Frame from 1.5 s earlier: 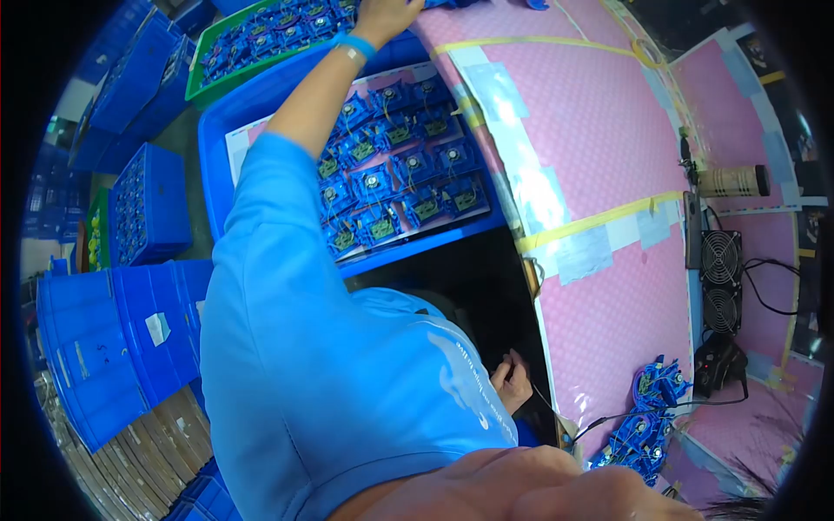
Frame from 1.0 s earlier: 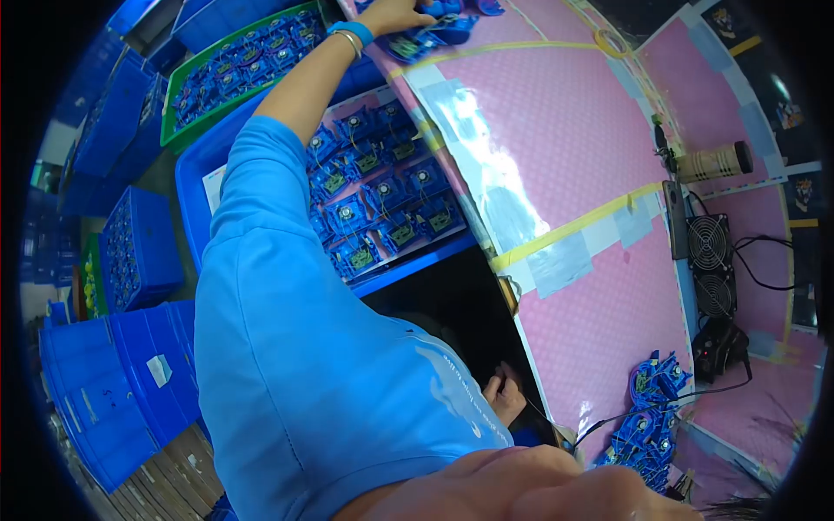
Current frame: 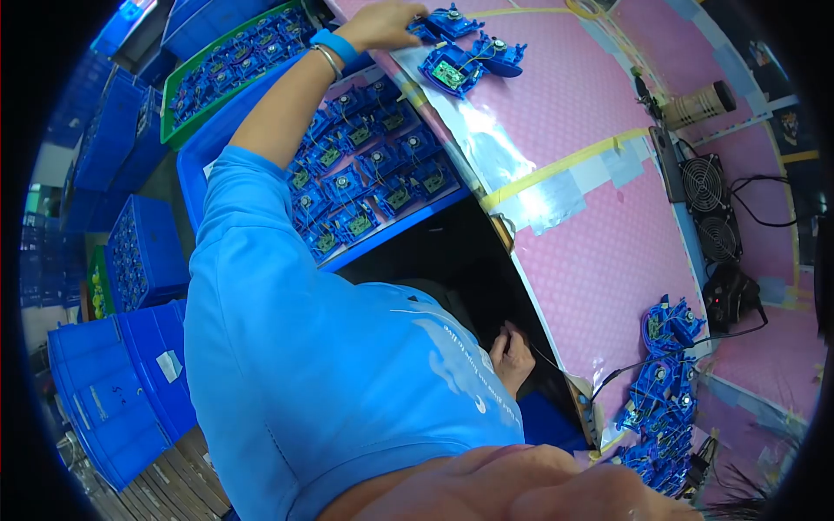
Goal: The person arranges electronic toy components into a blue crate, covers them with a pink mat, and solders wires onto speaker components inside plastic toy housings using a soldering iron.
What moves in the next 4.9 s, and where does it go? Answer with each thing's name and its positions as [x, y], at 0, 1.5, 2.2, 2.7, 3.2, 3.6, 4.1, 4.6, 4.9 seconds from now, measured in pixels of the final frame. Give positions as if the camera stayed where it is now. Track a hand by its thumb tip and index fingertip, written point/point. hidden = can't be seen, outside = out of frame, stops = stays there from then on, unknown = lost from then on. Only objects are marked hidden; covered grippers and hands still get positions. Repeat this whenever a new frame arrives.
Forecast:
bunch of blue wired toy housings: [463, 52] [471, 52] [459, 44] [471, 61] [350, 81] [233, 173] stops
left hand: [415, 36]/[422, 16] [508, 84]/[523, 73] [502, 68]/[508, 59] [454, 48]/[466, 41] [346, 59]/[345, 51] [237, 168]/[235, 164] [282, 119]/[287, 109] outside outside
right hand: [506, 333]/[508, 324] [505, 334]/[507, 325] [505, 335]/[507, 326] [504, 334]/[506, 326] [503, 332]/[504, 325] [497, 326]/[499, 319] [498, 326]/[500, 321] [515, 363]/[518, 358] [520, 357]/[525, 351]

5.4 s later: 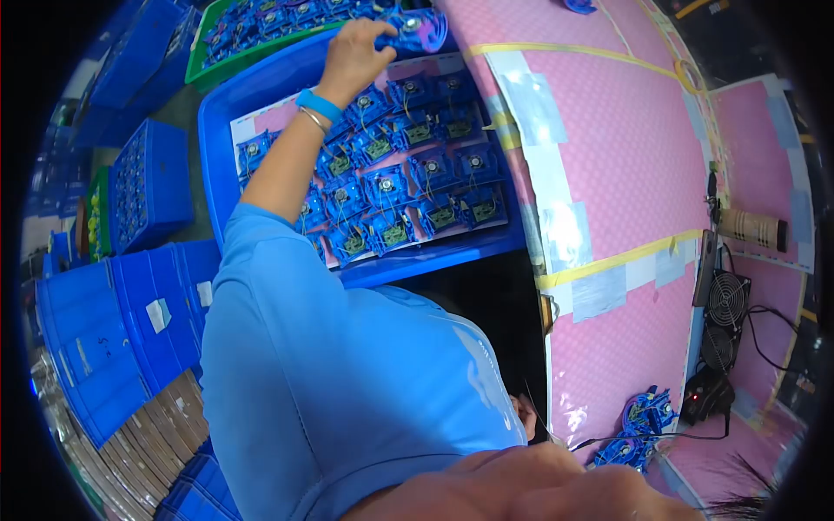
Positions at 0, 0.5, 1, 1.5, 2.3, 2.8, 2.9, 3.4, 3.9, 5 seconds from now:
blue wired toy housing pair: [410, 29] [448, 59] [431, 58] [413, 56] stops
blue wired toy housing pair: hidden outside hidden hidden [315, 91] stops
blue wired toy housing pair: [579, 5] [579, 5] [579, 5] [579, 5] [579, 5] [579, 5] [579, 5] [579, 5] outside [259, 115]
left hand: [392, 45]/[395, 32] [439, 50]/[435, 45] unknown

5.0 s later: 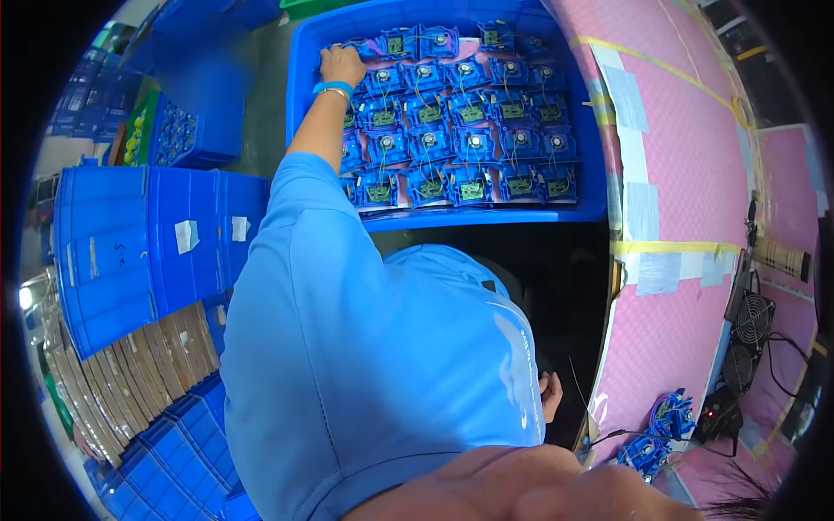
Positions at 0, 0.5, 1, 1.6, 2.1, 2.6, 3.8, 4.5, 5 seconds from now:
blue wired toy housing pair: [417, 43] [417, 43] [475, 37] [508, 90] hidden hidden hidden hidden hidden
pink mat with taped edges: hidden hidden hidden hidden hidden hidden hidden [512, 465] outside
left hand: [353, 59]/[348, 55] [374, 57]/[371, 56] [476, 37]/[477, 25] [598, 152]/[601, 151] [588, 247]/[598, 239] [567, 298]/[575, 296] [558, 369]/[564, 380] [493, 468]/[502, 487] outside
right hand: [540, 380]/[554, 374] [543, 379]/[555, 373] [547, 378]/[553, 374] [546, 382]/[552, 380] [553, 417]/[559, 417] [551, 406]/[562, 408] [522, 432]/[523, 431] [479, 516]/outside outside

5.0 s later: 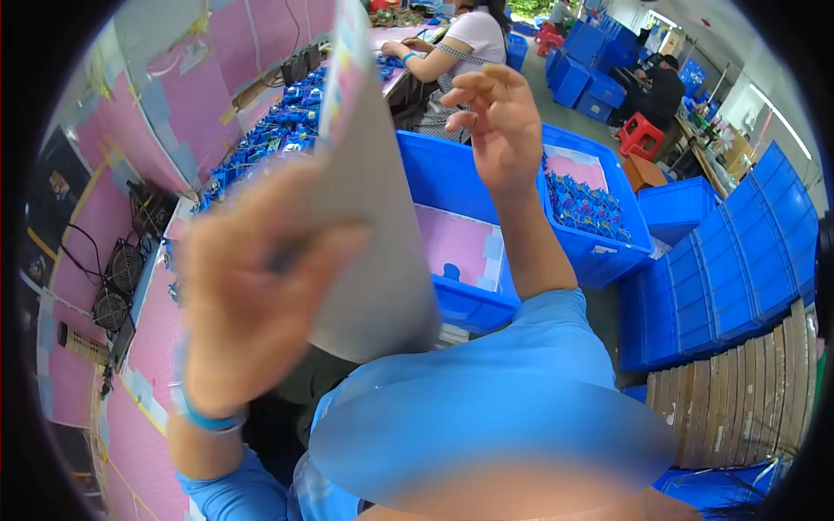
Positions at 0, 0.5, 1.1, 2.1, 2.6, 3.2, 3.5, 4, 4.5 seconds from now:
pink mat with taped edges: [365, 208] [257, 261] outside outside stops
right hand: [498, 103]/[478, 69] [529, 49]/outside [80, 317]/[48, 305] unknown

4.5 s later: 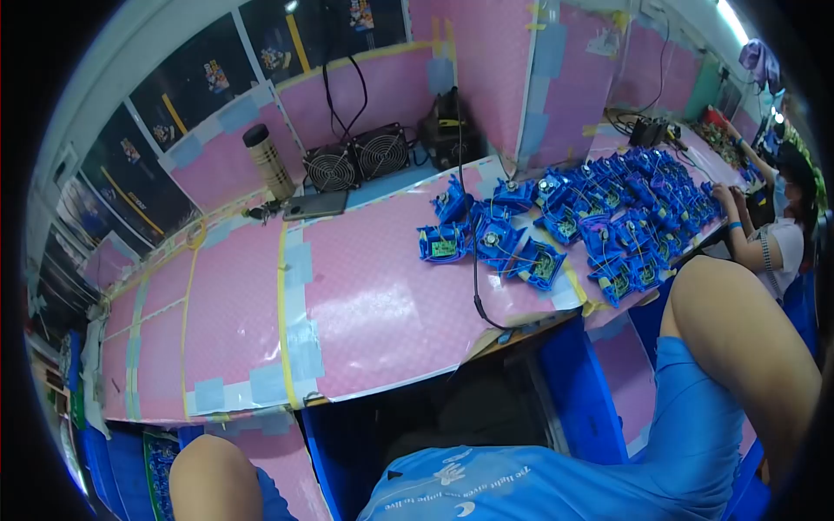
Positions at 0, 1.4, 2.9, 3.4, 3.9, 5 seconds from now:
black soldering iron: hidden [471, 74] [598, 293] [597, 304] [519, 299] [510, 208]
blue wired toy housing pair: [446, 225] [449, 226] [428, 246] [428, 246] [428, 246] [432, 264]
left hand: [297, 453]/[299, 414] [429, 232]/[445, 222] [471, 364]/[493, 341] [433, 376]/[426, 368] [257, 336]/[259, 320] [406, 275]/[425, 265]

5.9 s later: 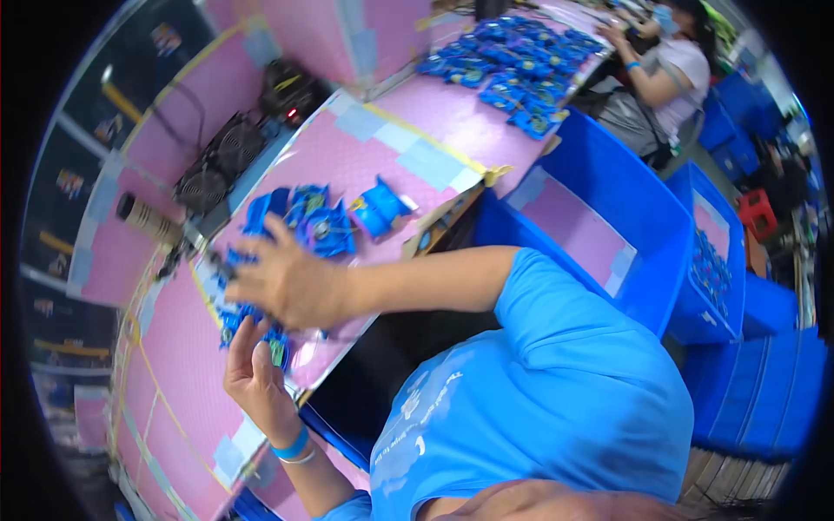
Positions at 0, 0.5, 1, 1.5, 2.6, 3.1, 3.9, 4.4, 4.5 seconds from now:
black soldering iron: [222, 267] [300, 235] [448, 154] [488, 119] [396, 152] [305, 219] [249, 287] [237, 315] [239, 305]
small bunch of blue toy housings: [306, 241] [290, 262] stops
large pile of blue toy housings: [508, 72] [508, 72] [500, 79] [502, 83] [470, 114] [418, 151] [353, 176] stops
few blue toy housings: hidden hidden hidden hidden hidden [443, 64] [431, 78] [411, 97] [415, 94]
left hand: [260, 341]/[248, 321] [370, 262]/[351, 260] [497, 181]/[490, 170] [523, 144]/[509, 129] [450, 166]/[436, 150] [356, 229]/[352, 211] [302, 278]/[291, 257] [274, 303]/[267, 286] [274, 291]/[267, 277]
right hand: [261, 307]/[235, 295] [461, 62]/[466, 26] [541, 39]/[549, 38] [536, 40]/[538, 42] [512, 77]/[503, 74] [435, 100]/[424, 92] [405, 45]/[410, 40] [415, 86]/[417, 74] [406, 83]/[410, 68]

